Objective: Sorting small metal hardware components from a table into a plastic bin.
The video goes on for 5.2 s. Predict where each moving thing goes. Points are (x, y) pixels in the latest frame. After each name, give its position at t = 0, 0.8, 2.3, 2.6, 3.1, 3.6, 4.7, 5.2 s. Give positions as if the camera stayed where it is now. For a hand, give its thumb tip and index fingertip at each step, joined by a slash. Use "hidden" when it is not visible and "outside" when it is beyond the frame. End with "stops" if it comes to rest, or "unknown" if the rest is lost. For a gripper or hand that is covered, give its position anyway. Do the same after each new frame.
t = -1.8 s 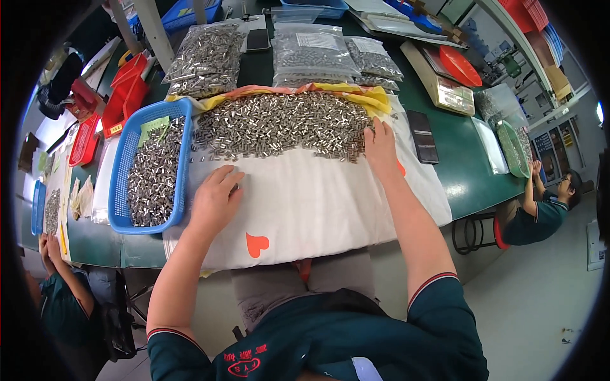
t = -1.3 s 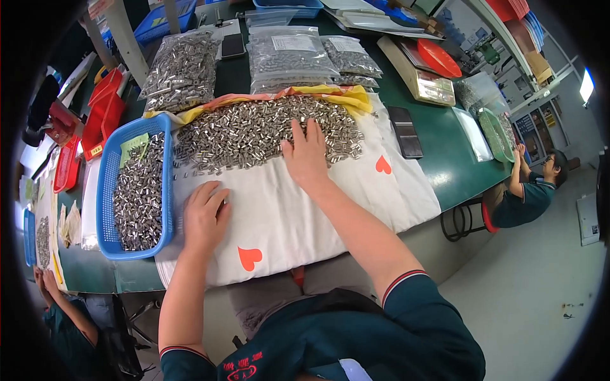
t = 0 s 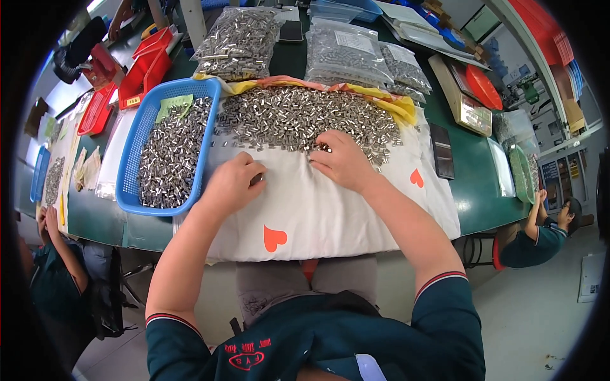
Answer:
round metal ring gauge: (256, 179) (286, 231) (310, 171) (310, 171) (320, 190) (322, 192) (310, 174) (318, 194)
small metal cylinder: hidden hidden (315, 170) (316, 170) hidden hidden (277, 230) (277, 230)
small metal cylinder: hidden hidden hidden hidden hidden (320, 157) (314, 171) (307, 194)
left hand: (258, 183)/(260, 172) (286, 237)/(295, 223) (309, 179)/(311, 162) (309, 180)/(310, 163) (313, 193)/(322, 181) (317, 201)/(326, 184) (311, 183)/(313, 169) (315, 203)/(320, 187)
right hand: (318, 165)/(316, 155) (372, 206)/(375, 184) (321, 174)/(319, 168) (322, 173)/(323, 168) (323, 162)/(322, 157) (327, 161)/(323, 154) (323, 176)/(323, 169) (323, 168)/(326, 164)

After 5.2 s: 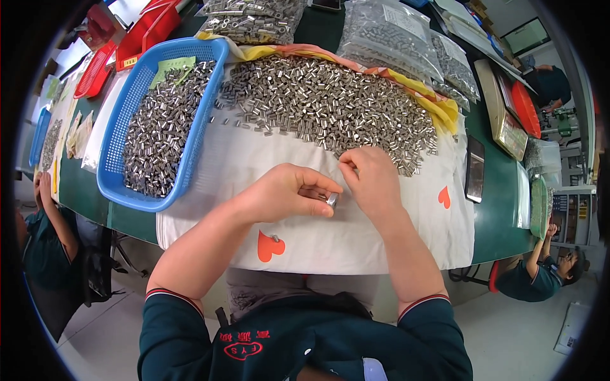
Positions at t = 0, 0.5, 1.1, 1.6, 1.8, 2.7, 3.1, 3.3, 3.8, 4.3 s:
round metal ring gauge: (332, 200) (326, 173) (325, 179) (327, 178) (326, 171) (326, 181) (330, 192) (324, 172) (325, 167) (326, 178)
small metal cylinder: (319, 201) (305, 227) stops
small metal cylinder: hidden (336, 173) (331, 179) (310, 224) stops
small metal cylinder: hidden hidden hidden hidden (335, 170) (318, 182) (314, 212) (312, 227) stops
left hand: (327, 212)/(336, 190) (325, 183)/(330, 162) (326, 189)/(330, 169) (325, 189)/(331, 171) (324, 180)/(329, 161) (326, 192)/(331, 172) (324, 204)/(334, 185) (323, 185)/(330, 165) (322, 179)/(325, 159) (325, 193)/(331, 172)
right hand: (343, 166)/(347, 163) (344, 176)/(343, 169) (339, 184)/(340, 175) (341, 163)/(343, 159) (342, 175)/(341, 168) (344, 179)/(344, 173) (341, 158)/(343, 155) (344, 163)/(345, 160) (336, 176)/(339, 172) (341, 173)/(341, 164)

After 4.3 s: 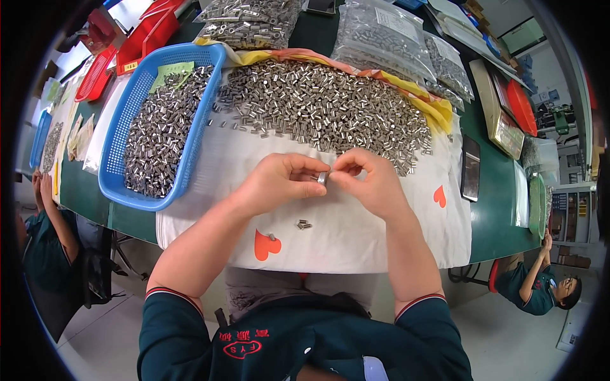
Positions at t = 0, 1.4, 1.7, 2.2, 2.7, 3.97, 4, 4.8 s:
round metal ring gauge: (322, 178) (321, 173) (331, 200) (329, 202) (321, 167) (320, 170) (320, 168) (324, 178)
small metal cylinder: hidden (330, 168) (327, 178) (321, 194) (316, 211) stops
left hand: (322, 192)/(327, 172) (321, 184)/(327, 165) (324, 212)/(335, 192) (323, 216)/(334, 195) (320, 175)/(326, 157) (319, 188)/(328, 168) (319, 183)/(327, 164) (323, 189)/(328, 170)
right hand: (337, 173)/(337, 164) (336, 172)/(336, 164) (331, 155)/(330, 145) (330, 157)/(330, 153) (335, 171)/(335, 164) (344, 166)/(341, 160) (342, 168)/(340, 161) (345, 174)/(345, 165)

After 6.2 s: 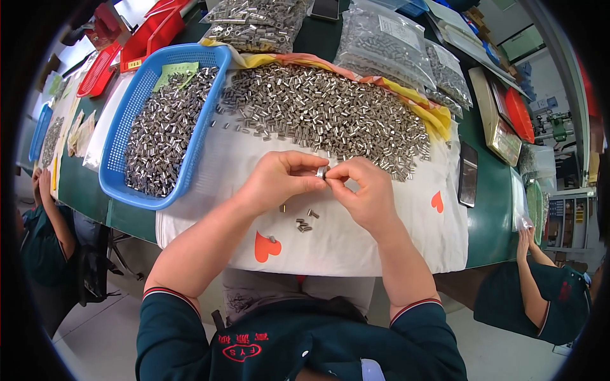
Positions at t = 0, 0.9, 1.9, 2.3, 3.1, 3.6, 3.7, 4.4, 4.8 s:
round metal ring gauge: (322, 172) (324, 179) (326, 188) (326, 181) (321, 168) (324, 185) (323, 185) (323, 175) (323, 179)
left hand: (321, 183)/(324, 163) (322, 192)/(329, 172) (321, 198)/(328, 178) (322, 195)/(329, 175) (320, 179)/(321, 160) (322, 196)/(328, 177) (322, 197)/(328, 177) (322, 186)/(326, 166) (325, 190)/(329, 170)
right hand: (333, 180)/(335, 176) (341, 168)/(342, 164) (350, 166)/(350, 162) (340, 166)/(341, 161) (332, 177)/(334, 174) (362, 168)/(362, 162) (359, 170)/(359, 165) (336, 183)/(336, 178) (335, 185)/(336, 179)

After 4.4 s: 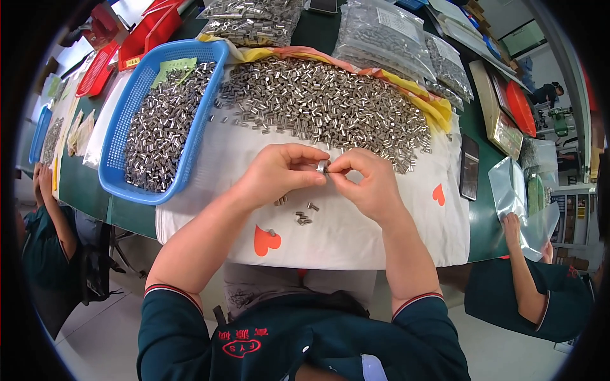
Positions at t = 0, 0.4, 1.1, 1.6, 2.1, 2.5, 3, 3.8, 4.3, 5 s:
round metal ring gauge: (322, 168) (323, 172) (321, 167) (322, 167) (322, 165) (321, 167) (322, 176) (321, 168) (312, 169) (312, 195)
left hand: (321, 178)/(325, 158) (324, 183)/(328, 162) (321, 178)/(326, 157) (322, 178)/(326, 158) (321, 177)/(322, 158) (321, 179)/(323, 156) (321, 187)/(327, 168) (318, 179)/(326, 158) (308, 180)/(314, 158) (308, 203)/(318, 185)
right hand: (335, 175)/(335, 170) (334, 177)/(335, 171) (352, 167)/(354, 164) (335, 175)/(334, 169) unknown

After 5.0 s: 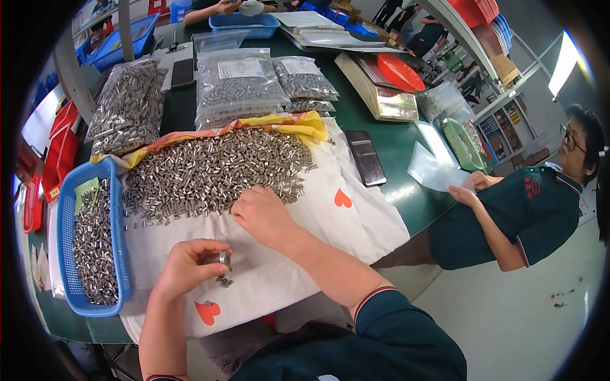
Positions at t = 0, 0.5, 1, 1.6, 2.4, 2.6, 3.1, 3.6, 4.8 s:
round metal ring gauge: (225, 259) (214, 229) (218, 231) (218, 230) (230, 247) (219, 236) (218, 232) (226, 240) (220, 232)
left hand: (225, 267)/(226, 248) (216, 242)/(214, 220) (221, 243)/(218, 221) (220, 240)/(218, 219) (231, 259)/(233, 239) (222, 247)/(222, 227) (221, 242)/(217, 222) (228, 253)/(227, 233) (221, 242)/(218, 222)
right hand: (239, 217)/(238, 214) (239, 211)/(237, 207) (228, 232)/(227, 227) (228, 231)/(228, 227) (238, 217)/(238, 214) (235, 222)/(234, 219) (229, 233)/(226, 229) (237, 222)/(235, 219) (230, 233)/(228, 229)

